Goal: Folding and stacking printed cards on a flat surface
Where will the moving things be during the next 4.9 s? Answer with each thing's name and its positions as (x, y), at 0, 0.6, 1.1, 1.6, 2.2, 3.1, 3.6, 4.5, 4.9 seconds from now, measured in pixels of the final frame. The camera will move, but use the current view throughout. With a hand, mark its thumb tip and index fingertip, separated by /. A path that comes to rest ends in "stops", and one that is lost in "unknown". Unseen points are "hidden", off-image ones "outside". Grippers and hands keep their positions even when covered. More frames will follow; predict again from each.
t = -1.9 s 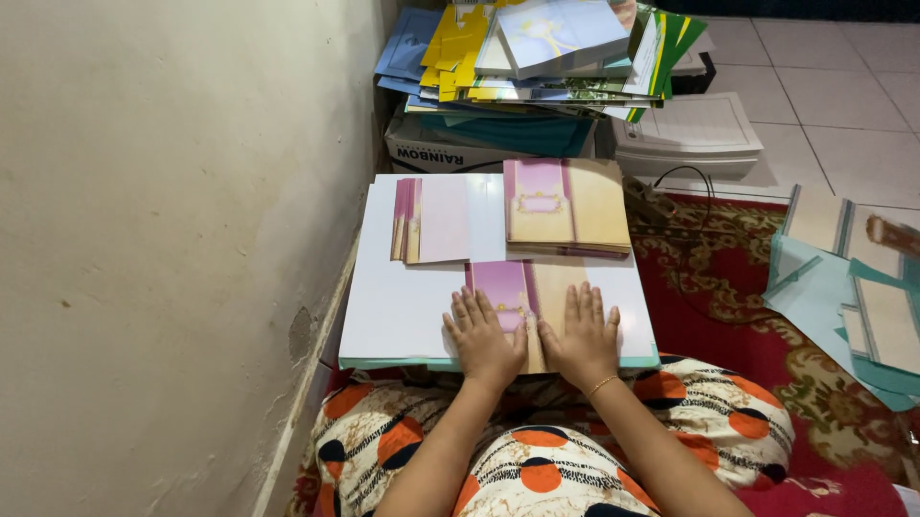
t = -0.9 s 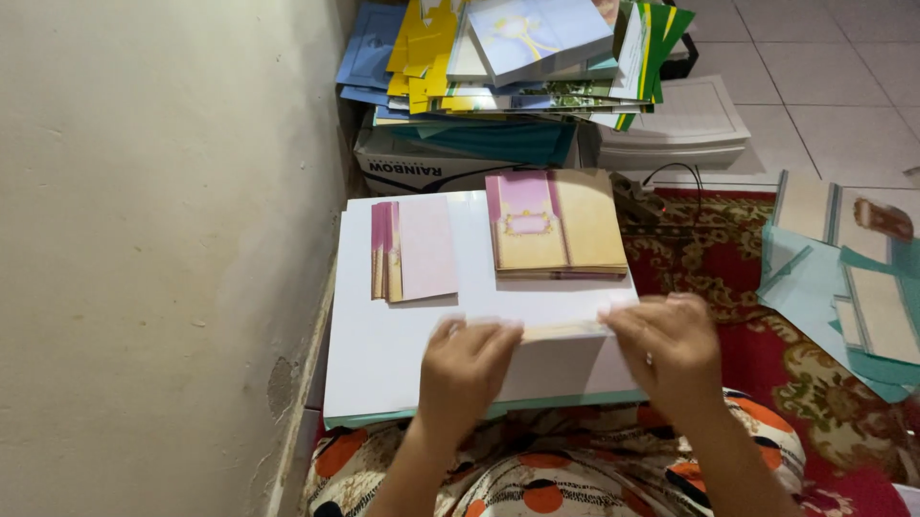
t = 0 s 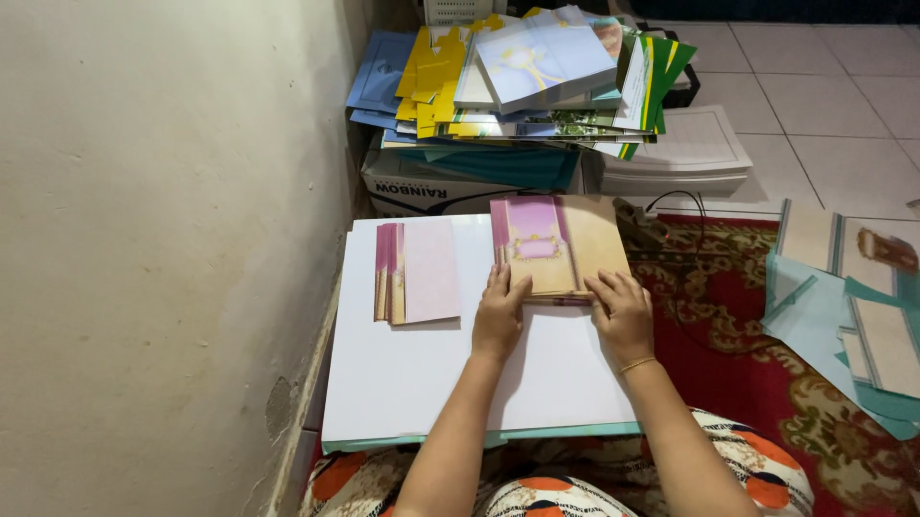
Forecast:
pink and gold printed card: (425, 270) (425, 270) (425, 270) (431, 276) (499, 391) (541, 374) stops
left hand: (517, 299)/(529, 278) (515, 299)/(520, 292) (471, 319)/(458, 277) (438, 329)/(445, 312) (482, 415)/(487, 401) (519, 373)/(494, 334) stops
right hand: (590, 295)/(586, 278) (584, 298)/(582, 282) (583, 300)/(583, 288) (505, 350)/(500, 341) (541, 408)/(532, 391) (555, 402)/(550, 372) (522, 370)/(524, 331) (523, 376)/(525, 339) (535, 419)/(532, 376)

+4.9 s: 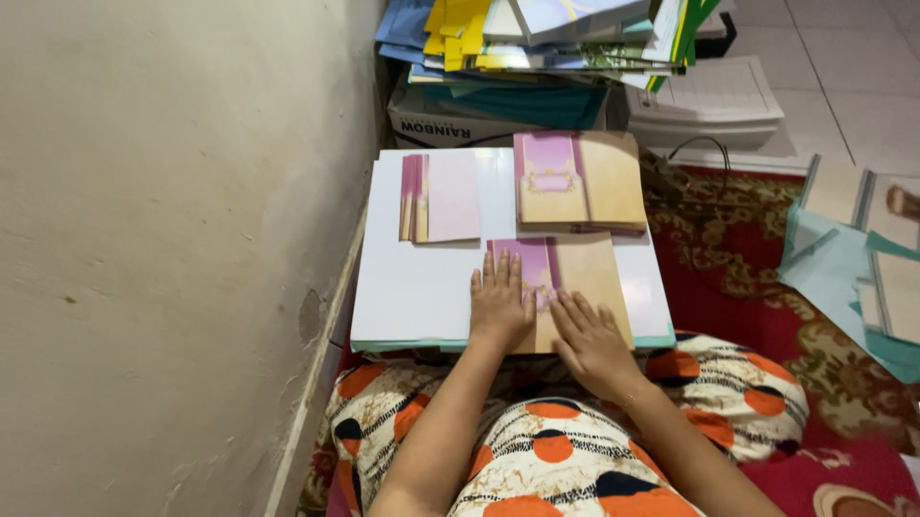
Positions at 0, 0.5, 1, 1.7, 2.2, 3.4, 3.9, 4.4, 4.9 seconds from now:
left hand: (535, 294)/(518, 258) (536, 293)/(519, 258) (537, 294)/(520, 260) (536, 295)/(519, 260) (536, 293)/(518, 257) (577, 320)/(564, 273) (564, 280)/(552, 246) (570, 279)/(560, 242) (521, 339)/(484, 298)
right hand: (550, 340)/(548, 303) (544, 328)/(544, 290) (558, 350)/(556, 310) (550, 339)/(551, 301) (551, 338)/(550, 300) (584, 297)/(591, 264) stops

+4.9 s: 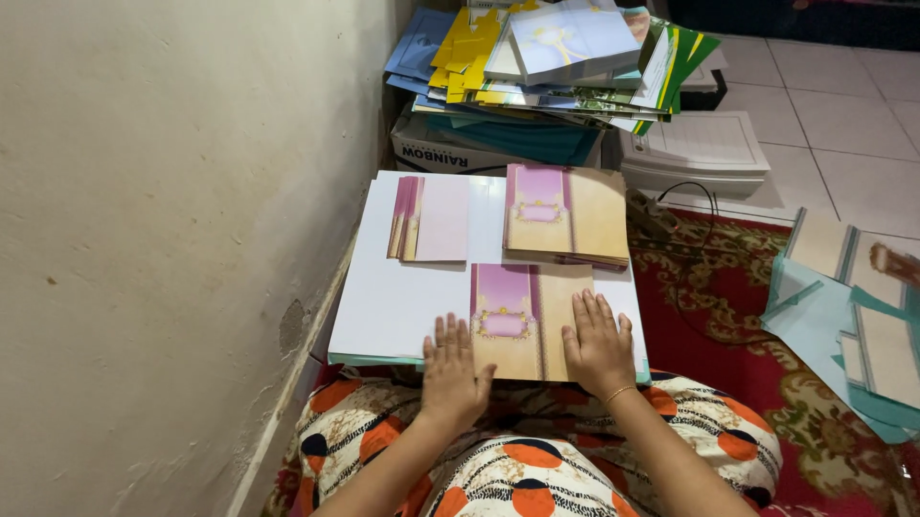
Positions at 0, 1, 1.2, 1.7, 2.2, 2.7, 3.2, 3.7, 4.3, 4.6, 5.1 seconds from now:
pink and gold printed card: (536, 320) (537, 323) (537, 323) (537, 321) (536, 320) (536, 322) (534, 320) (533, 318) (534, 319) (546, 315) (588, 156)
left hand: (498, 367)/(465, 323) (552, 318)/(542, 282) (563, 347)/(554, 307) (561, 316)/(549, 278) (471, 338)/(441, 308) (536, 342)/(510, 301) (528, 337)/(496, 298) (526, 335)/(496, 298) (528, 388)/(502, 322) (512, 350)/(519, 344) (535, 196)/(560, 178)
right hand: (566, 329)/(575, 297) (566, 332)/(575, 300) (565, 332)/(575, 301) (564, 330)/(574, 298) (578, 327)/(573, 306) (536, 336)/(551, 306) (535, 335)/(568, 303) (536, 339)/(561, 307) (548, 392)/(575, 326) (592, 358)/(586, 348) (627, 208)/(622, 202)

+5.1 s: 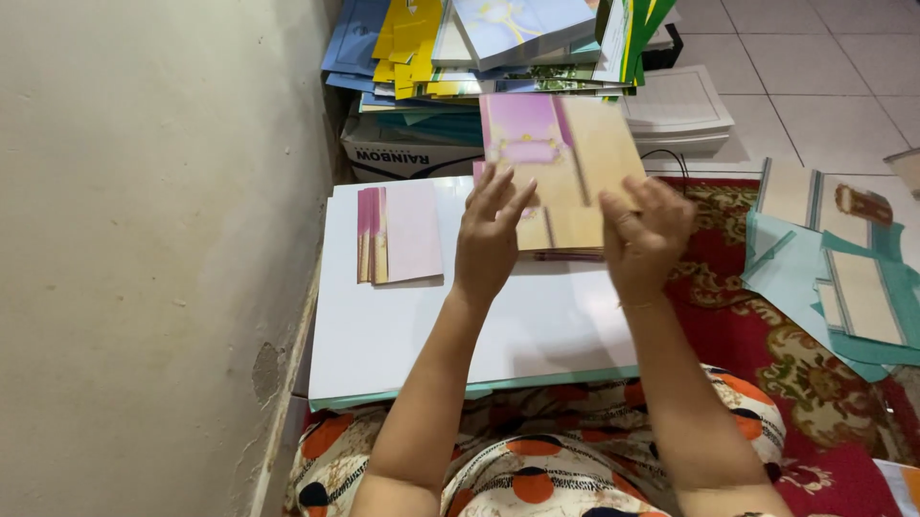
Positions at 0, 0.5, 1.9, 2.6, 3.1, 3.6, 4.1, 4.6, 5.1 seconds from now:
pink and gold printed card: (562, 152) (540, 203) stops
pink and gold printed card: (408, 231) (408, 231) (500, 359) (530, 326) stops
left hand: (509, 200)/(534, 179) (488, 270)/(488, 226) (500, 395)/(508, 376) (490, 354)/(465, 320) (508, 326)/(486, 291) stops
right hand: (609, 200)/(603, 194) (569, 256)/(563, 236) (540, 424)/(534, 383) (576, 363)/(588, 325) (508, 305)/(511, 271) (514, 340)/(514, 301) (523, 367)/(522, 325) (523, 364)/(519, 324) (519, 358)/(517, 317)

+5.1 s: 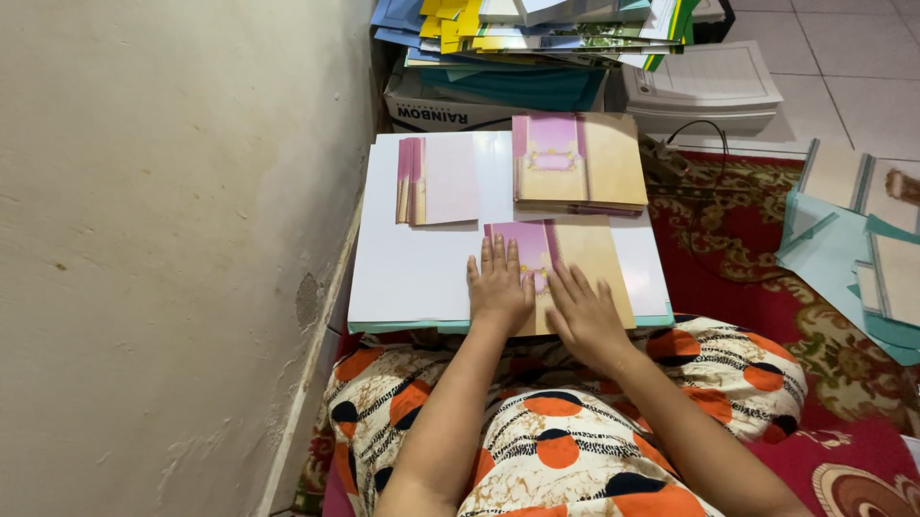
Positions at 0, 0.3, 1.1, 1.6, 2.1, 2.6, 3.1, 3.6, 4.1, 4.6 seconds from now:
left hand: (532, 276)/(513, 243) (531, 275)/(513, 243) (533, 274)/(514, 241) (532, 274)/(513, 241) (529, 276)/(510, 241) (562, 256)/(545, 221) (563, 270)/(550, 233) (577, 292)/(567, 250) (532, 343)/(519, 296) (586, 297)/(576, 252)
right hand: (544, 310)/(544, 273) (534, 266)/(539, 231) (549, 329)/(551, 288) (539, 287)/(543, 252) (588, 269)/(597, 238) (579, 278)/(586, 247) stops

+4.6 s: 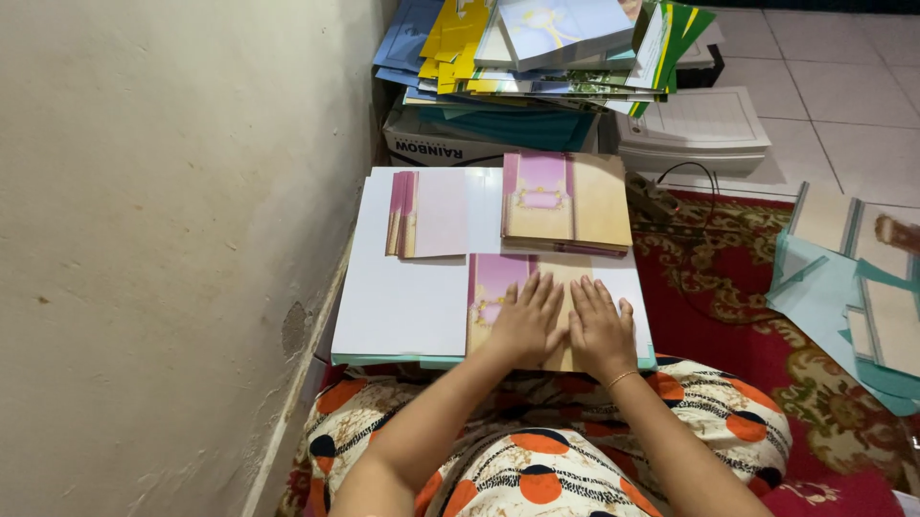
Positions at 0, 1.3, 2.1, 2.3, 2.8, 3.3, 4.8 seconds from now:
left hand: (570, 335)/(561, 289) (551, 305)/(539, 266) (572, 352)/(562, 312) (514, 368)/(501, 326) (532, 327)/(523, 295) (531, 334)/(524, 299) (506, 325)/(509, 318)
right hand: (571, 312)/(570, 284) (571, 315)/(567, 285) (570, 315)/(567, 285) (569, 313)/(570, 286) (531, 323)/(526, 293) (532, 330)/(527, 296) (588, 331)/(572, 318)

